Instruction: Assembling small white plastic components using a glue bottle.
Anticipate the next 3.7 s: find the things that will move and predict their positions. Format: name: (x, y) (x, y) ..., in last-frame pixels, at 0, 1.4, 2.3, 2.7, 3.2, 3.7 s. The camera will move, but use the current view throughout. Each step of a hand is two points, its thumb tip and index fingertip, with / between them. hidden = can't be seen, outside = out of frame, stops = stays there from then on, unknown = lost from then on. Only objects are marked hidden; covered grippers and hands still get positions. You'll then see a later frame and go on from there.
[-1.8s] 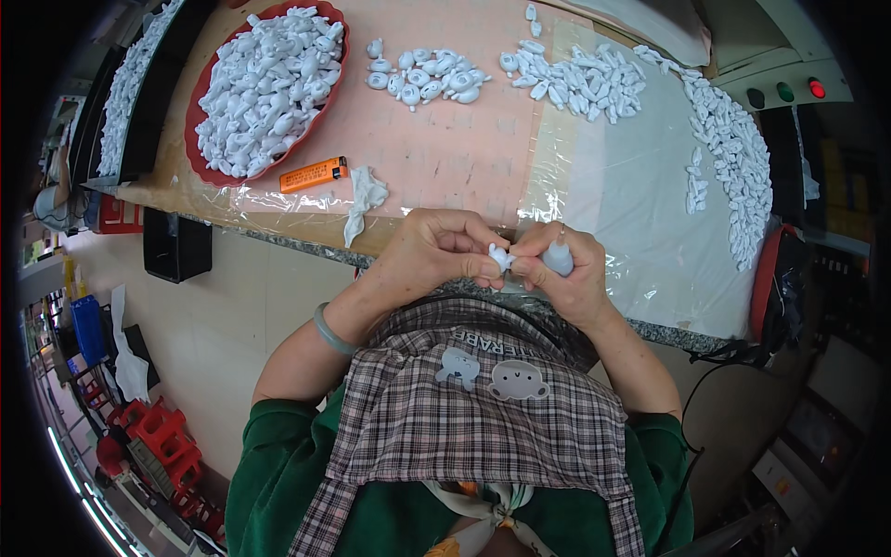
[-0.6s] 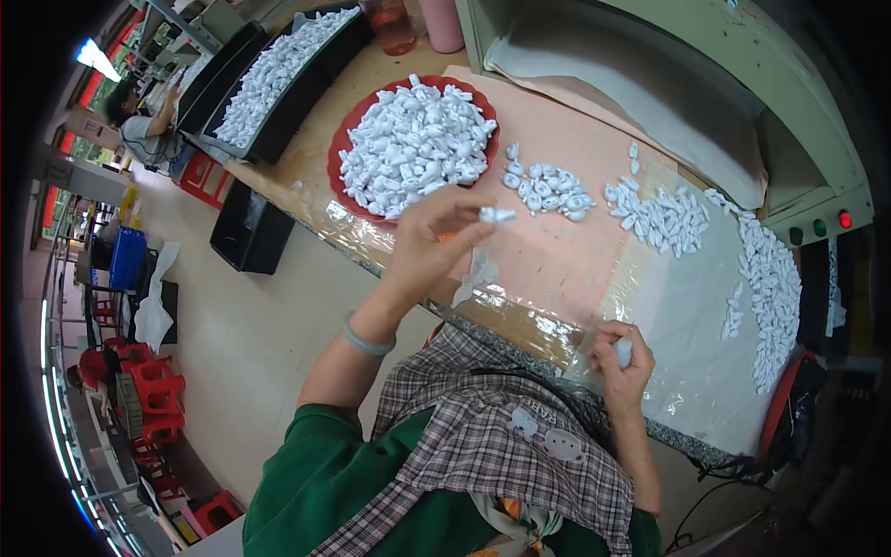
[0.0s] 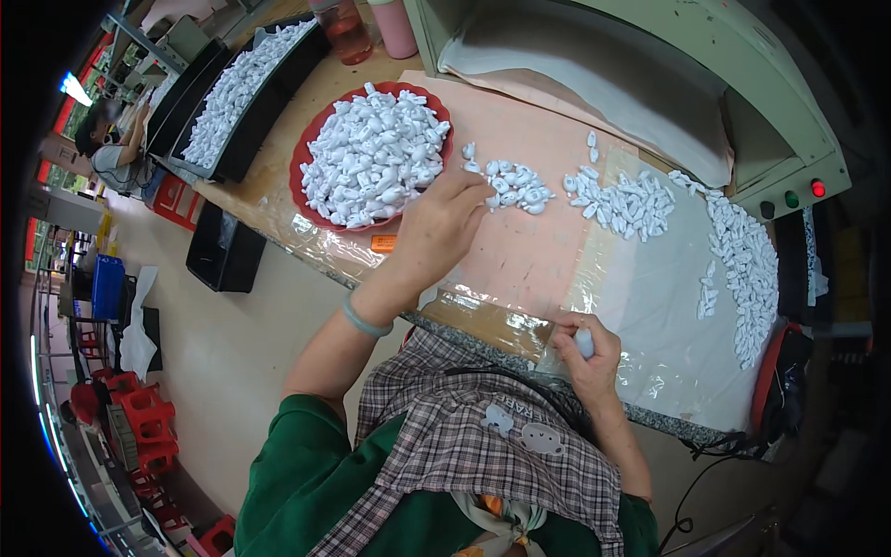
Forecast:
translucent glue bottle: (585, 341) (593, 324) (626, 321) (627, 339) (620, 343) (615, 345)
rounded white plastic component: hidden (523, 262) (532, 307) (535, 319) stops
left hand: (476, 204)/(486, 187) (519, 273)/(532, 250) (523, 313)/(545, 292) (526, 325)/(549, 309) stops
right hand: (555, 334)/(562, 320) (586, 326)/(596, 300) (640, 320)/(638, 291) (639, 343)/(643, 307) (625, 347)/(635, 314) (620, 350)/(631, 316)

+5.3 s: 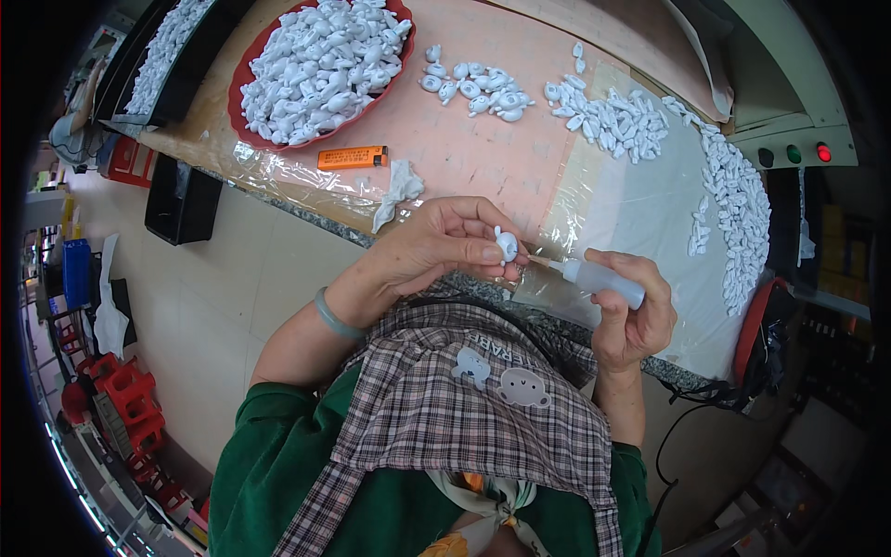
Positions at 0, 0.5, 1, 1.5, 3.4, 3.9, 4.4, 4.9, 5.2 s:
translucent glue bottle: (604, 283) (624, 240) (647, 190) (627, 169) (568, 283) (567, 286) (568, 305) (567, 300) (595, 262)
rounded white plastic component: (505, 245) (506, 238) (504, 232) (505, 233) (514, 276) (513, 277) (513, 280) (516, 274) (427, 123)
small elongated white plastic piece: hidden hidden hidden hidden (523, 281) (521, 282) (525, 284) (526, 278) (447, 121)
left hand: (497, 249)/(514, 235) (501, 242)/(512, 227) (499, 238)/(511, 222) (499, 236)/(511, 222) (512, 283)/(517, 269) (510, 285)/(516, 270) (507, 294)/(522, 267) (509, 285)/(521, 261) (424, 143)/(429, 115)
right hand: (603, 293)/(623, 254) (616, 245)/(631, 218) (626, 187)/(633, 168) (623, 173)/(623, 153) (526, 276)/(531, 274) (525, 277)/(531, 275) (522, 285)/(536, 276) (527, 278)/(537, 266) (559, 250)/(572, 226)

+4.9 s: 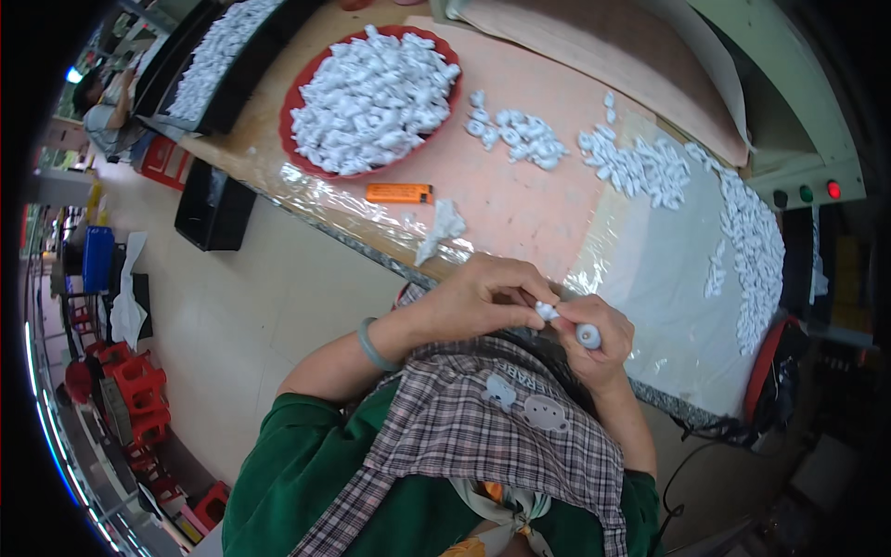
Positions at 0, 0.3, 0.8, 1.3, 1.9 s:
translucent glue bottle: (589, 336) (615, 302) (605, 296) stops
rounded white plastic component: (544, 311) (474, 170) hidden hidden hidden
small elongated white plastic piece: (553, 315) (492, 170) hidden hidden hidden
left hand: (537, 320)/(550, 299) (471, 188)/(477, 163) (330, 106)/(332, 80) (287, 138)/(272, 115) (323, 149)/(331, 135)
right hand: (553, 314)/(563, 304) (583, 291)/(596, 269) (580, 286)/(590, 269) stops

